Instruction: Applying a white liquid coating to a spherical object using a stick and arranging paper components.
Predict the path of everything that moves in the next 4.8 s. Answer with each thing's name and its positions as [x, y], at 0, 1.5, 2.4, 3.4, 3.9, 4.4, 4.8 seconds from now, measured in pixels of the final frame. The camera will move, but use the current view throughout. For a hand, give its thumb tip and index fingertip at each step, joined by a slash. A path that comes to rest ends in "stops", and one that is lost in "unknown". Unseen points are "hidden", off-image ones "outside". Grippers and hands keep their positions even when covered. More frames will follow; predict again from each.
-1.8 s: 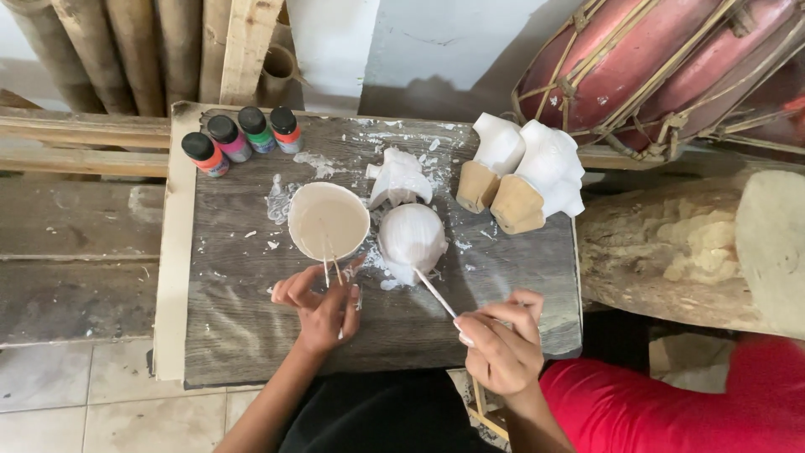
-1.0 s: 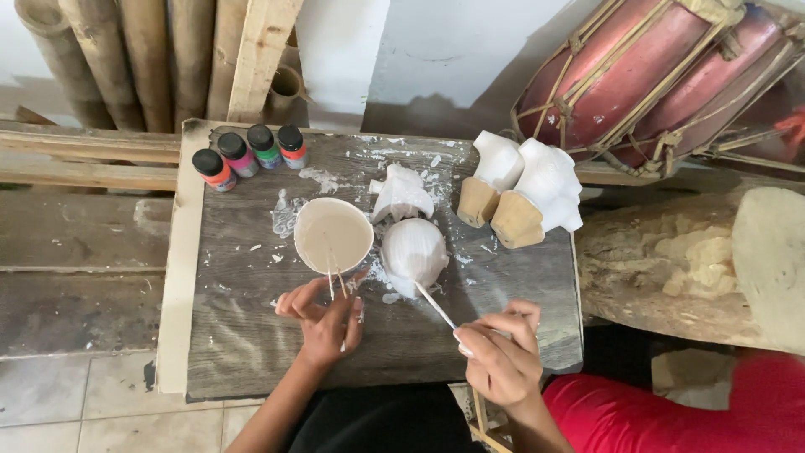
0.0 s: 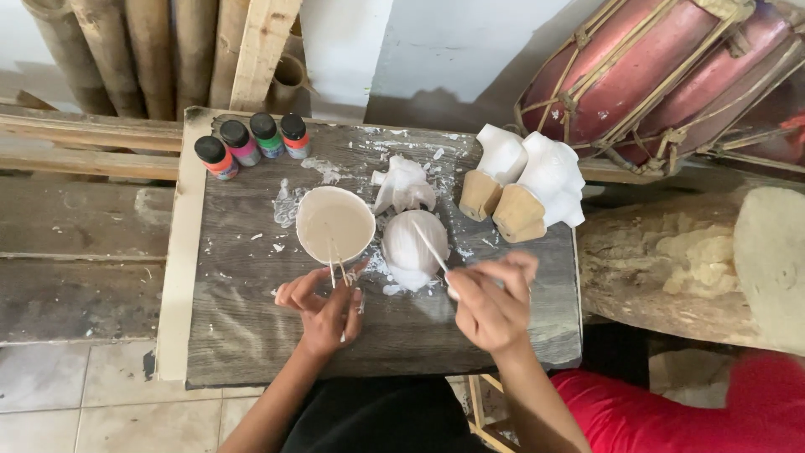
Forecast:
thin white paintbrush: [431, 249] [414, 253] [411, 259] [404, 300] [389, 289] stops
right hand: [460, 283]/[446, 277] [438, 288]/[424, 279] [424, 286]/[410, 282] [412, 334]/[412, 335] [395, 326]/[392, 327] [396, 316]/[399, 322] [399, 320]/[403, 324]

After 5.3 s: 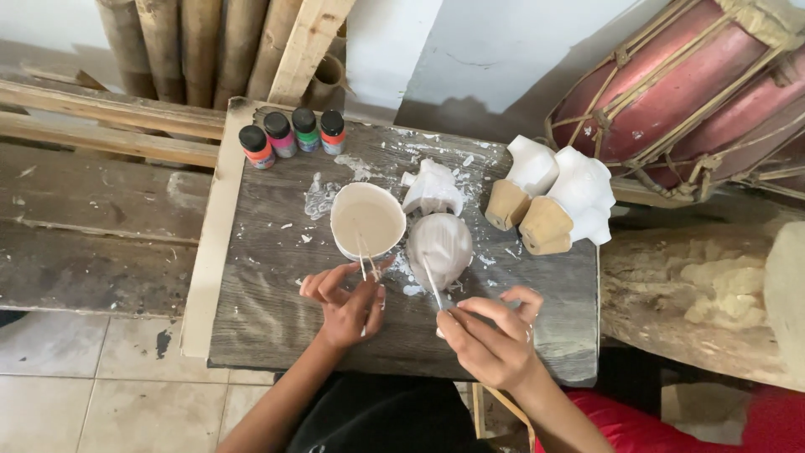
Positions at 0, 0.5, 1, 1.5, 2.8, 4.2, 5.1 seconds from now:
thin white paintbrush: [433, 286] [435, 269] [440, 249] hidden [469, 225] [444, 246] [467, 236]
right hand: [442, 315]/[441, 320] [454, 300]/[442, 297] [492, 275]/[472, 268] [380, 217]/[375, 227] [524, 216]/[507, 221] [465, 247]/[451, 250] [510, 239]/[493, 243]

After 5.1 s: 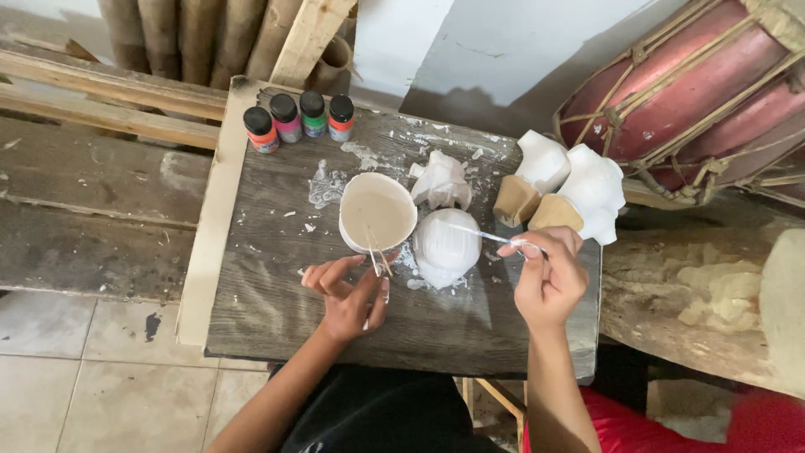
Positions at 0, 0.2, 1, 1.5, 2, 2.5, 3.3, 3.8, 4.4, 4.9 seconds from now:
thin white paintbrush: [484, 235] [481, 267] [474, 234] [485, 243] [488, 241] [483, 271] [463, 277] [480, 284] [477, 305] [450, 306]
right hand: [530, 240]/[511, 244] [534, 269]/[516, 272] [521, 232]/[502, 234] [539, 237]/[515, 238] [558, 247]/[537, 248] [535, 287]/[516, 284] [504, 288]/[484, 291] [521, 300]/[503, 295] [506, 316]/[488, 314] [476, 343]/[456, 339]

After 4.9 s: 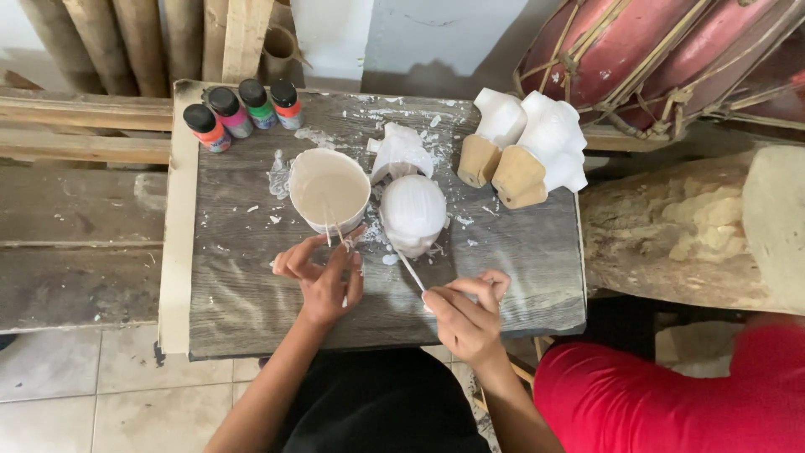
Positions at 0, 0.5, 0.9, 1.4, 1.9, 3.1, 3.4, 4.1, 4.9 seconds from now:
thin white paintbrush: [410, 269] [410, 280] [410, 283] [403, 279] [449, 284] [473, 268] [475, 267] [465, 276] [453, 286]
left hand: [357, 257]/[353, 249] [358, 258]/[355, 251] [359, 260]/[356, 253] [360, 262]/[356, 255] [360, 262]/[355, 258] [370, 263]/[373, 254] [368, 261]/[368, 255] stops
right hand: [439, 301]/[422, 301] [430, 327]/[410, 309] [427, 329]/[407, 311] [417, 326]/[401, 312] [477, 314]/[464, 309] [502, 290]/[489, 286] [508, 284]/[494, 278] [497, 301]/[483, 295] [479, 310]/[466, 306]

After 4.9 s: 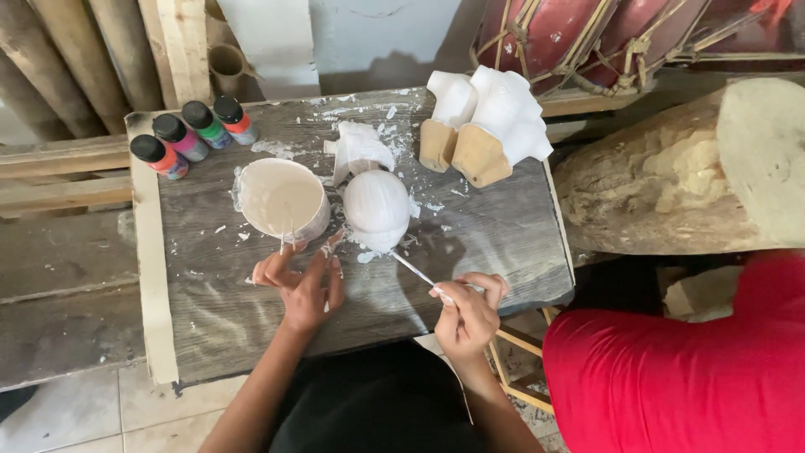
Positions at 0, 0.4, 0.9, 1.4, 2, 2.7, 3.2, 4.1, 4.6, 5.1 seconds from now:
thin white paintbrush: [416, 271] [406, 270] [384, 263] [368, 254] [378, 261] [451, 224] [442, 233] [438, 230] [442, 222] [443, 221]
right hand: [445, 290]/[432, 289] [436, 292]/[423, 288] [410, 285]/[396, 283] [395, 281]/[383, 279] [409, 284]/[395, 282] [502, 237]/[482, 236] [488, 239]/[472, 238] [485, 239]/[469, 240] [480, 234]/[464, 234] [483, 232]/[468, 230]

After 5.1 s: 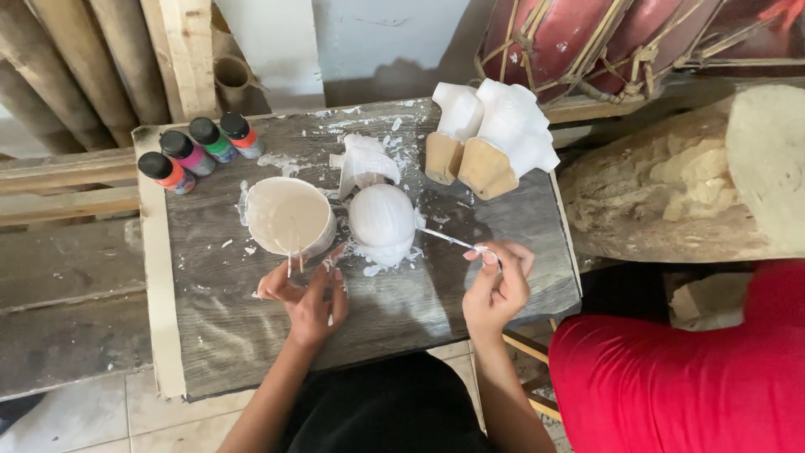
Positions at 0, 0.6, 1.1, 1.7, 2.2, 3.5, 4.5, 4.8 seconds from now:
thin white paintbrush: [450, 239] [410, 229] [379, 194] hidden hidden hidden hidden hidden
left hand: [333, 275]/[336, 266] [333, 274]/[328, 269] [318, 299]/[318, 291] [331, 304]/[333, 273] [336, 273]/[341, 249] [332, 252]/[360, 242] [346, 277]/[371, 260] [342, 277]/[372, 261]
right hand: [491, 250]/[476, 248] [451, 250]/[445, 242] [434, 204]/[424, 194] [399, 219]/[402, 192] [449, 230]/[428, 226] [439, 206]/[416, 219] [436, 201]/[416, 228] [431, 183]/[410, 209]

